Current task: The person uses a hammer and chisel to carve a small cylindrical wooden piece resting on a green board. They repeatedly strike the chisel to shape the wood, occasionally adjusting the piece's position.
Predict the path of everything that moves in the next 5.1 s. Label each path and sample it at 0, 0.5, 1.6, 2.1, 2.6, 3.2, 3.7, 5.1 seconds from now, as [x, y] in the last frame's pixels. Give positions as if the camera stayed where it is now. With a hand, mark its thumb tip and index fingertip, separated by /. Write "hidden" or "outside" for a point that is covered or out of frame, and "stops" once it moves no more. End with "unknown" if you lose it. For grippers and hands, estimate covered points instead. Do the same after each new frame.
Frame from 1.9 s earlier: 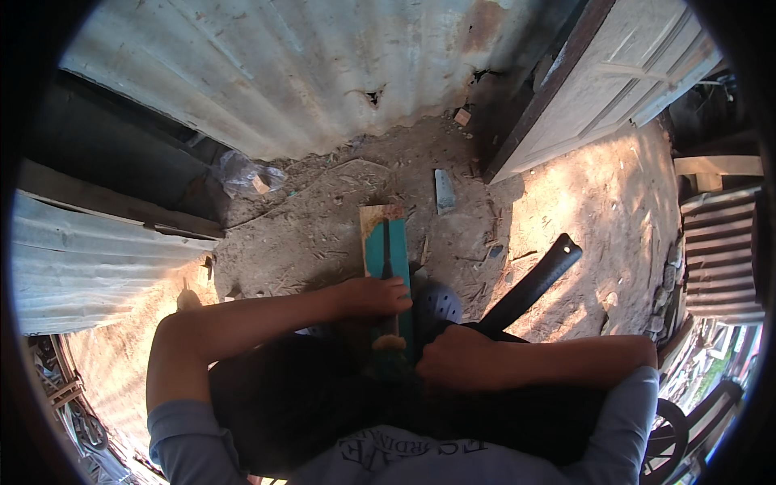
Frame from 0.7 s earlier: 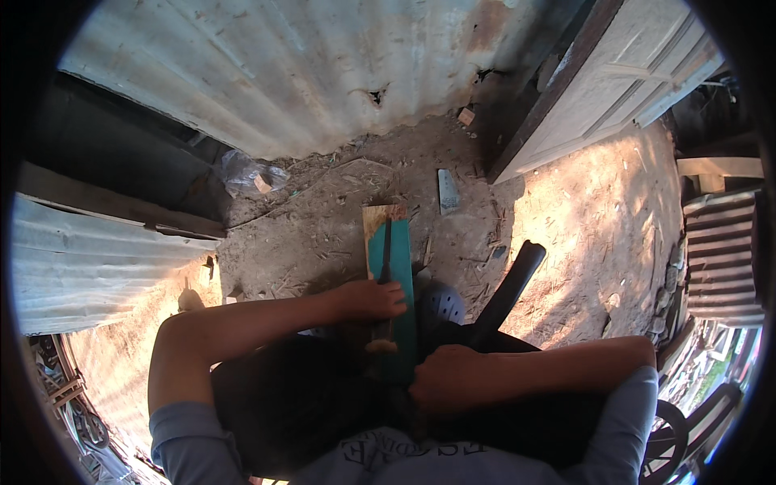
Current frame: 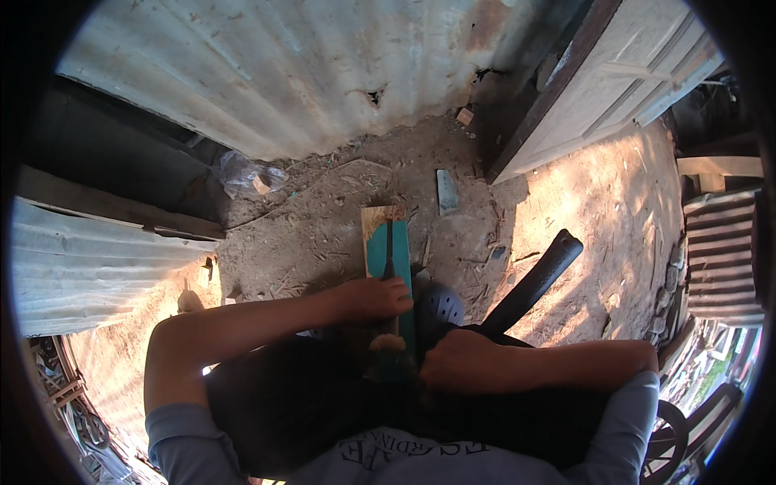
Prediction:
wooden-handled chisel: [389, 291] [398, 290] [401, 291] [402, 278] [406, 280] [395, 277] stops
left hand: [391, 311]/[397, 306] [399, 311]/[405, 306] [403, 312]/[410, 307] [403, 302]/[409, 296] [405, 305]/[412, 299] [395, 304]/[402, 298] stops
right hand: [442, 384]/[447, 379] [441, 397]/[449, 394] [445, 381]/[455, 379] [443, 388]/[447, 383] [442, 387]/[447, 382] [438, 383]/[450, 380] [437, 410]/[453, 397] [429, 397]/[437, 394]

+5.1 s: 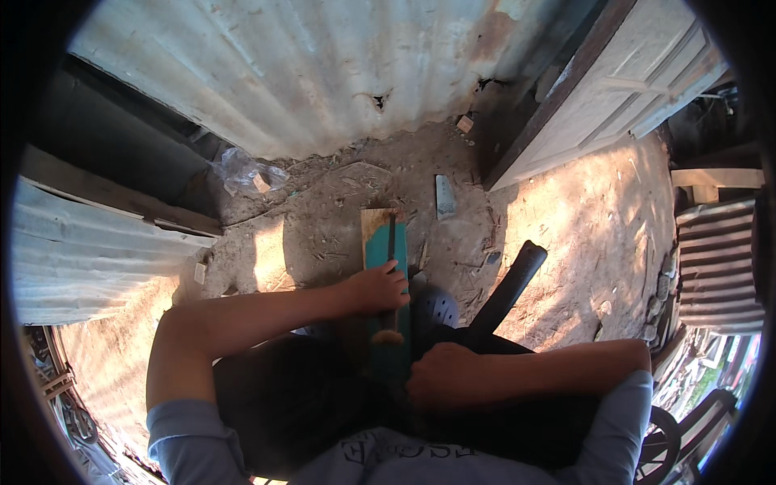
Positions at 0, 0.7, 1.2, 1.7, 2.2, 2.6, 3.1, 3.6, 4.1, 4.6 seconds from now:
wooden-handled chisel: [390, 281] [385, 265] [391, 283] [392, 284] [391, 272] [391, 279] [394, 283] [393, 272] [397, 280] [425, 177]
ball-peen hammer with black handle: [478, 332] [484, 330] [483, 332] [480, 336] [491, 334] [490, 334] [488, 336] [477, 342] [536, 313] [530, 242]
left hand: [393, 300]/[394, 297] [388, 289]/[390, 288] [394, 307]/[398, 305] [393, 310]/[396, 310] [394, 301]/[395, 301] [394, 307]/[397, 306] [396, 310]/[399, 309] [394, 301]/[394, 300] [398, 307]/[410, 299] [435, 198]/[429, 193]
right hand: [426, 396]/[433, 393] [431, 386]/[437, 383] [432, 390]/[440, 387] [428, 395]/[433, 391] [430, 393]/[436, 390] [433, 390]/[439, 386] [428, 398]/[437, 394] [424, 404]/[433, 399] [470, 364]/[487, 348] [523, 224]/[510, 239]

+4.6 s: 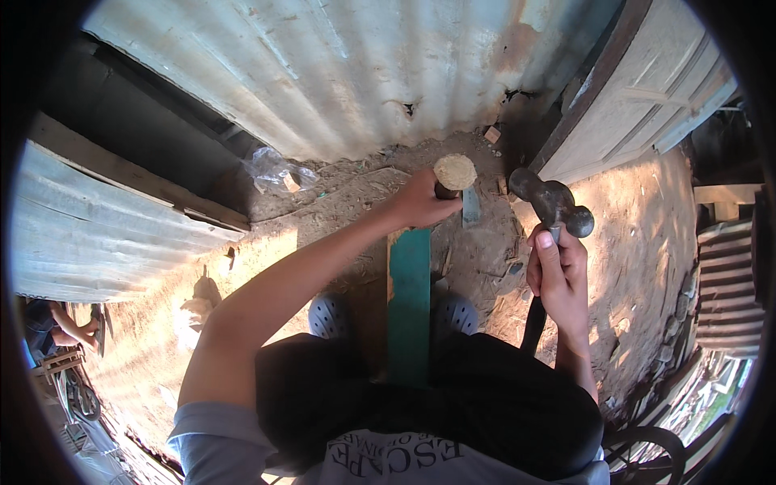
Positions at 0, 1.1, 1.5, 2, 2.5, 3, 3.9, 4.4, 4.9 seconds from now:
wooden-handled chisel: [450, 184] [472, 214] [405, 185] [412, 188] [425, 198] [431, 198] [434, 203] [432, 199] [446, 207]
ball-peen hammer with black handle: [548, 249] [554, 252] [543, 126] [502, 163] [478, 175] [493, 169] [506, 179] [541, 176] [502, 197]
left hand: [458, 205]/[454, 200] [479, 224]/[475, 204] [431, 190]/[422, 184] [433, 194]/[428, 183] [444, 199]/[440, 182] [449, 203]/[445, 185] [454, 211]/[450, 191] [453, 213]/[446, 189] [465, 218]/[458, 191]
right hand: [541, 231]/[529, 245] [549, 233]/[540, 236] [527, 127]/[535, 130] [487, 164]/[494, 159] [469, 171]/[477, 164] [482, 161]/[491, 158] [490, 176]/[492, 164] [509, 187]/[514, 177] [489, 192]/[498, 183]

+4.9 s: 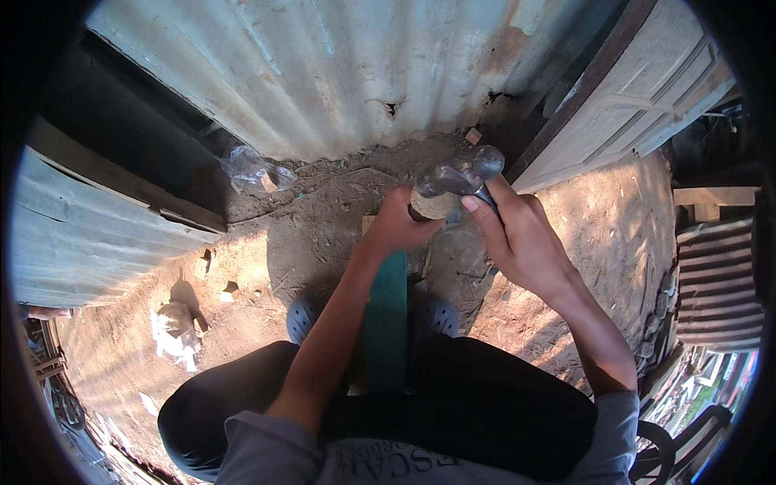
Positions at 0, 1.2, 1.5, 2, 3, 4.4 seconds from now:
wooden-handled chisel: [424, 209] [369, 192] [367, 190] [391, 194] [415, 200] [449, 270]
ball-peen hammer with black handle: [485, 200] [508, 215] [510, 198] [478, 145] [478, 194] [546, 289]
left hand: [444, 220]/[436, 192] [394, 195]/[388, 186] [391, 199]/[388, 192] [412, 209]/[407, 187] [428, 217]/[422, 185] [465, 293]/[471, 277]
right hand: [472, 195]/[480, 185] [488, 204]/[491, 196] [492, 192]/[489, 180] [462, 147]/[467, 140] [472, 183]/[480, 185] [555, 260]/[545, 273]

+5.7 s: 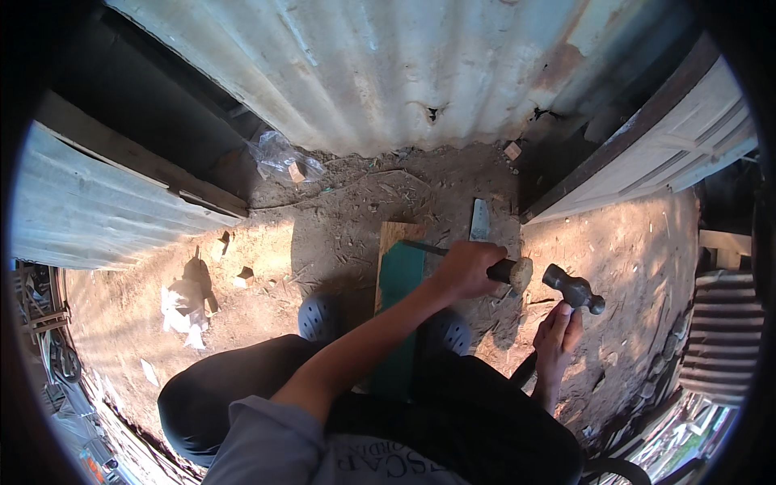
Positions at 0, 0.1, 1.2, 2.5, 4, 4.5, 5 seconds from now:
wooden-handled chisel: [473, 263] [471, 262] [471, 262] [464, 281] [461, 269] [415, 309] [425, 187]
ball-peen hammer with black handle: [555, 325] [563, 324] [544, 327] [555, 328] [542, 334] [545, 338] [545, 328]
left hand: [498, 281]/[500, 255] [498, 282]/[499, 256] [490, 279]/[492, 260] [475, 307]/[486, 283] [482, 294]/[485, 276] [418, 337]/[422, 334] [428, 213]/[427, 199]
right hand: [568, 301]/[557, 309] [580, 305]/[567, 311] [560, 308]/[550, 309] [570, 305]/[559, 307] [555, 310]/[544, 321] [562, 313]/[548, 326] [559, 304]/[547, 318]

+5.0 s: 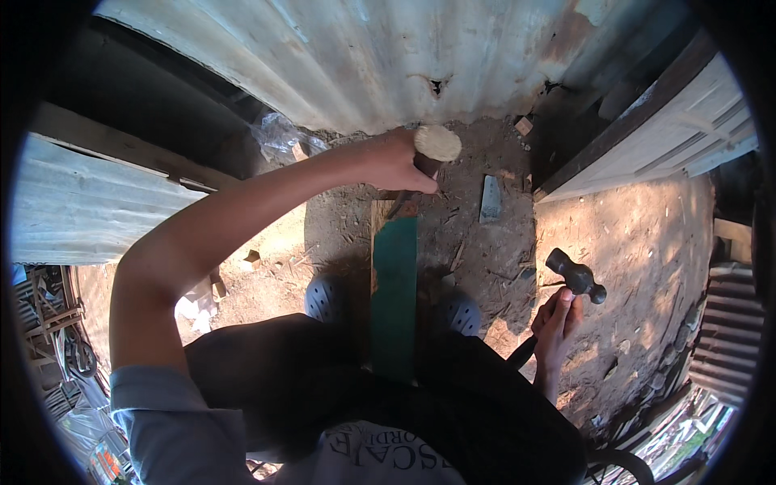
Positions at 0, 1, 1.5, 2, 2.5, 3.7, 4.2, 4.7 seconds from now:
wooden-handled chisel: [424, 164] [373, 154] [393, 192] [378, 179] [389, 200] [411, 214] [343, 154] [381, 179]
ball-peen hammer with black handle: [554, 313] [623, 316] [604, 307] [602, 306] [594, 300] [528, 229] [543, 237] [537, 226]
left hand: [428, 192]/[428, 177] [392, 182]/[387, 169] [399, 220]/[402, 199] [402, 202]/[400, 194] [395, 214]/[392, 206] [418, 241]/[418, 211] [363, 171]/[362, 164] [395, 189]/[392, 184]
right hand: [569, 288]/[557, 302] [628, 310]/[620, 289] [606, 305]/[597, 286] [588, 311]/[590, 283] [576, 307]/[580, 271] [493, 240]/[500, 202] [521, 233]/[521, 200] [515, 228]/[516, 197]

